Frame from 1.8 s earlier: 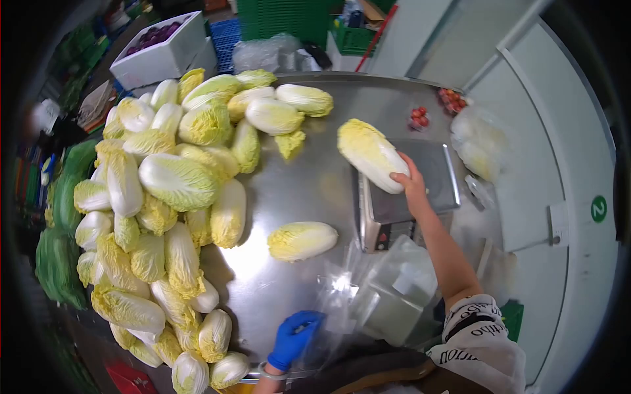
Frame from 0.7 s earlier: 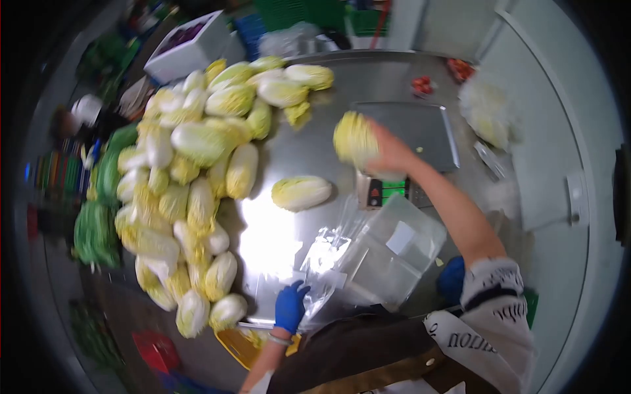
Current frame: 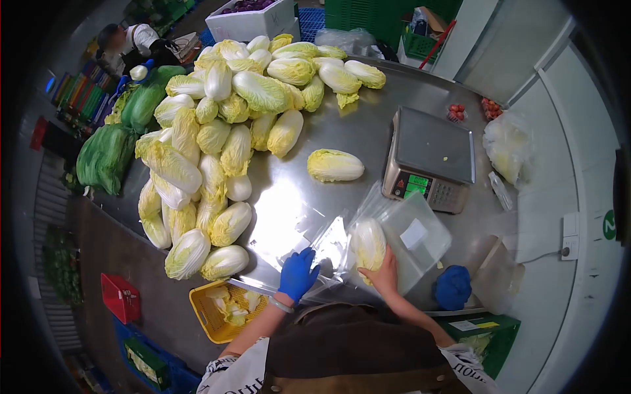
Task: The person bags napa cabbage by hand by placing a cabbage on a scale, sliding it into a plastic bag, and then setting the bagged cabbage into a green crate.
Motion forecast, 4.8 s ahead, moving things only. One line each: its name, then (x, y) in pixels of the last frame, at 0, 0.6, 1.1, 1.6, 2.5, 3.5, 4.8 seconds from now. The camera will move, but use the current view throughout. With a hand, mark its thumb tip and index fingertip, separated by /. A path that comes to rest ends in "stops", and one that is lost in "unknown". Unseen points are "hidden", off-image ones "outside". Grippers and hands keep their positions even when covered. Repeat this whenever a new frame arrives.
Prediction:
large napa cabbage: (369, 248) (344, 284) (341, 279) (362, 283) (366, 304) (359, 308) (368, 308)
clear plastic bag: (311, 246) (325, 251) (333, 267) (366, 294) (369, 317) (359, 327) (368, 302)
left hand: (317, 267)/(313, 252) (310, 273)/(319, 250) (322, 303)/(350, 287) (352, 327)/(378, 318) (334, 345)/(333, 326) (314, 351)/(319, 338) (323, 302)/(323, 298)
right hand: (364, 268)/(389, 245) (355, 301)/(361, 270) (351, 298)/(352, 282) (371, 302)/(369, 293) (366, 318)/(375, 307) outside/(397, 393) (352, 327)/(356, 313)

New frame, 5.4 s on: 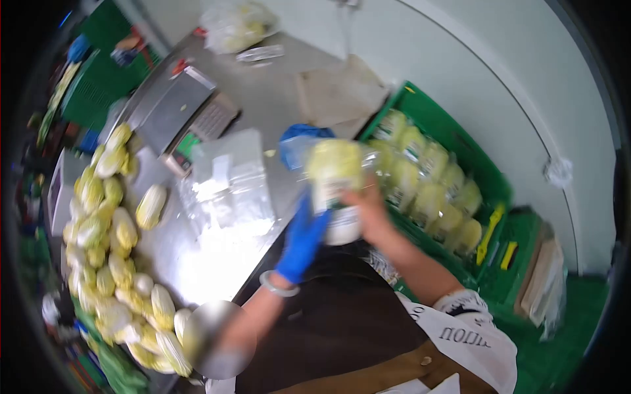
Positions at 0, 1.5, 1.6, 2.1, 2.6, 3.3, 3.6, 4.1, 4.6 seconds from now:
large napa cabbage: (335, 187) (413, 141) stops
pale yellow napa cabbage: (124, 229) (124, 229) (124, 229) (122, 227) (137, 144) (152, 109) (174, 99) (181, 237) (177, 249)
clear plastic bag: (335, 187) (413, 141) stops
clear plastic bag: hidden (182, 261) (160, 279) (157, 260) (166, 262) (145, 261) (168, 254) (161, 235) (173, 242)
left hand: (327, 217)/(309, 189) (167, 282)/(166, 278) (145, 296)/(143, 293) (173, 274)/(170, 268) (170, 268)/(166, 260) (160, 267)/(159, 254) (183, 259)/(179, 244) (174, 261)/(160, 237) (195, 272)/(184, 246)
right hand: (341, 190)/(350, 170) (184, 255)/(190, 259) (174, 268)/(180, 267) (119, 239)/(125, 216) (139, 151)/(142, 126) (163, 133)/(159, 103) (177, 96)/(185, 86) (197, 236)/(189, 219) (208, 258)/(193, 231)

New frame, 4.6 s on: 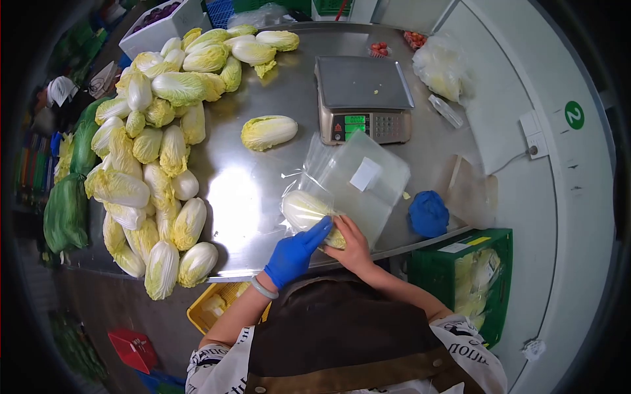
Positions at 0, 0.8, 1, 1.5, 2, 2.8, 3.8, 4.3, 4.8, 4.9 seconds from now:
pale yellow napa cabbage: (312, 218) (337, 265) (343, 262) (343, 265) (336, 271) (336, 271) (338, 263) (345, 255) (493, 284) (500, 295)
clear plastic bag: (306, 205) (331, 263) (338, 262) (341, 266) (337, 272) (334, 280) (332, 263) (343, 254) (490, 284) (498, 294)
left hand: (307, 250)/(328, 225) (361, 309)/(389, 304) (359, 317)/(382, 307) (336, 309)/(327, 291) (327, 307)/(322, 293) (302, 322)/(293, 308) (305, 276)/(306, 283) (314, 231)/(325, 229) (455, 297)/(461, 272) (432, 272)/(435, 259)
right hand: (326, 246)/(336, 215) (344, 265)/(348, 247) (351, 266)/(356, 253) (346, 266)/(357, 252) (351, 323)/(346, 311) (393, 296)/(382, 288) (362, 273)/(364, 258) (361, 250)/(359, 235) (495, 295)/(491, 287) (501, 302)/(498, 296)

